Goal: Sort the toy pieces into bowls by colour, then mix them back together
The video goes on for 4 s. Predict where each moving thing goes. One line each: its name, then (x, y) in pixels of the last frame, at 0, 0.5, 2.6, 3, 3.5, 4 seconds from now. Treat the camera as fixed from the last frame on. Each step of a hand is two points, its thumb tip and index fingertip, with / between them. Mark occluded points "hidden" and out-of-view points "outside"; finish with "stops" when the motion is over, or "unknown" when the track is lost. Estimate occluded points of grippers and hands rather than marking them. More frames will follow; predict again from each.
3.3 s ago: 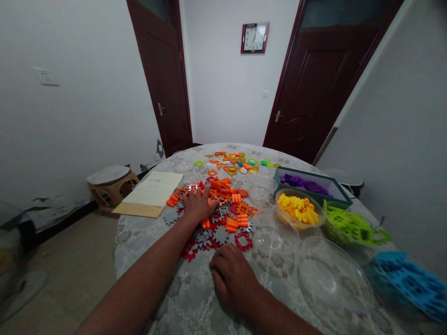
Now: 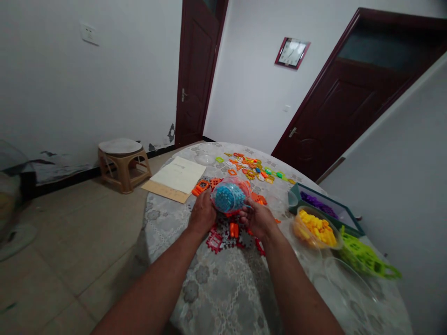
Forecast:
clear plastic bowl: (231, 196) (239, 185) (413, 320) stops
bunch of blue toy pieces: (228, 197) (231, 192) (240, 188) (244, 187) stops
left hand: (210, 204)/(213, 189) (218, 202)/(215, 189) (245, 195)/(239, 186) (245, 195)/(235, 184) (247, 193)/(239, 182) (243, 200)/(240, 195)
right hand: (247, 199)/(246, 202) (246, 198)/(246, 198) (265, 313)/(265, 312) (226, 302)/(225, 294) (240, 293)/(234, 287) (236, 292)/(231, 287)

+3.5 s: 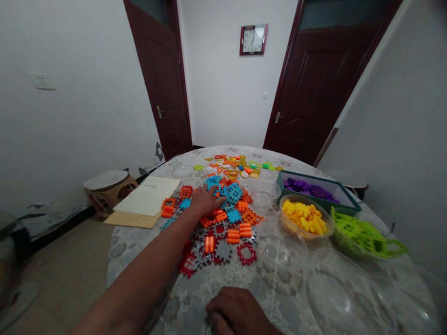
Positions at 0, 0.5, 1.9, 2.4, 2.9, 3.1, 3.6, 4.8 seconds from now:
clear plastic bowl: (305, 219) (305, 219) (305, 219) (304, 214) (313, 201) (291, 187) (230, 203) (251, 172)
bunch of blue toy pieces: (223, 192) (221, 193) (211, 183) stops
bunch of yellow toy pieces: (305, 216) (305, 216) (305, 216) (303, 212) (313, 198) (290, 184) (230, 206) (222, 205)
left hand: (224, 198)/(216, 187) (220, 207)/(219, 201) (264, 204)/(271, 200) (279, 211)/(282, 211) (285, 199)/(284, 198) (264, 189)/(261, 190) (211, 207)/(209, 212) (228, 183)/(227, 189)
right hand: (216, 323)/(209, 316) (213, 322)/(208, 317) (209, 318)/(203, 308) unknown

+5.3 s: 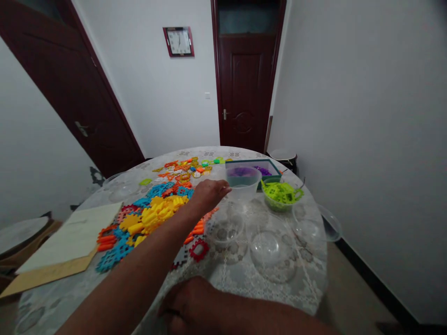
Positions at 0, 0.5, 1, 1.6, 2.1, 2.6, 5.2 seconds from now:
clear plastic bowl: (243, 183) (243, 193) (244, 198) stops
bunch of yellow toy pieces: (155, 214) (155, 214) (155, 214) (155, 214) (155, 214) (164, 210) (170, 211)
left hand: (230, 190)/(228, 190) (232, 202)/(232, 198) (223, 201)/(223, 192) (220, 200)/(228, 194) (214, 200)/(219, 191) (159, 220)/(158, 213) (158, 222)/(159, 215)

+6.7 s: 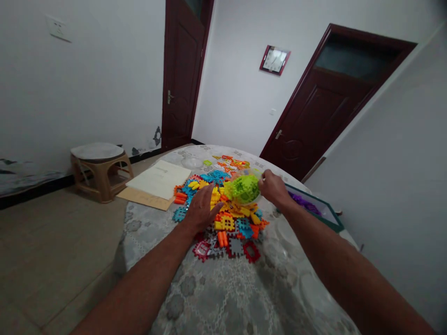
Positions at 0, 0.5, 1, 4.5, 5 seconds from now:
clear plastic bowl: (245, 188) (237, 180) (257, 174) (350, 255) (350, 255)
teal cardboard box: (313, 207) (313, 207) (313, 207) (306, 204) (324, 201)
bunch of lime green toy pieces: (242, 189) (229, 193) (228, 194) (225, 192) (225, 191)
bunch of purple toy pieces: (305, 203) (305, 203) hidden (302, 201) (320, 196)
left hand: (220, 204)/(214, 185) (223, 207)/(214, 186) (220, 204)/(215, 187) (225, 188)/(219, 181) (218, 181)/(212, 177)
right hand: (262, 181)/(262, 179) (252, 169)/(251, 168) (274, 165)/(274, 165) (319, 223)/(317, 222) (340, 216)/(338, 217)

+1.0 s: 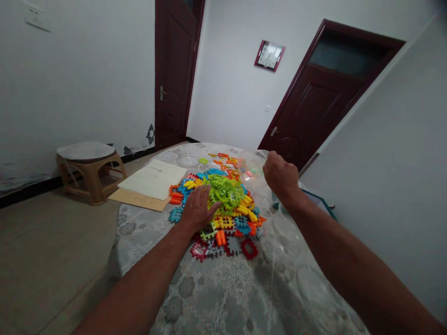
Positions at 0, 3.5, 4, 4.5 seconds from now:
clear plastic bowl: (254, 172) (344, 249) stops
teal cardboard box: (316, 202) (302, 200) (320, 197) (321, 187)
bunch of lime green toy pieces: (226, 193) (222, 190) (222, 190) (231, 185)
bunch of purple toy pieces: hidden (298, 197) (316, 192) (313, 182)
left hand: (218, 203)/(212, 186) (222, 187)/(215, 179) (215, 180)/(208, 176) (235, 208)/(234, 197)
right hand: (271, 162)/(271, 163) (315, 218)/(313, 217) (334, 211)/(332, 212) (339, 202)/(336, 201)

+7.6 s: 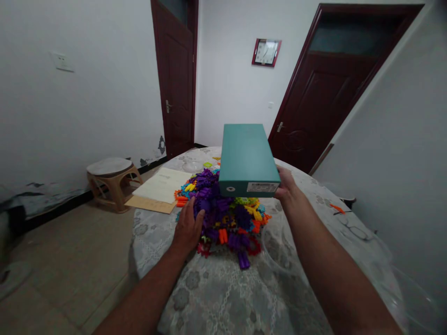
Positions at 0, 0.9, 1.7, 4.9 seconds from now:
teal cardboard box: (247, 160) (323, 171) (310, 193) (308, 194)
right hand: (263, 162)/(254, 166) (329, 184)/(326, 182) (325, 205)/(321, 205) (333, 211)/(336, 207)

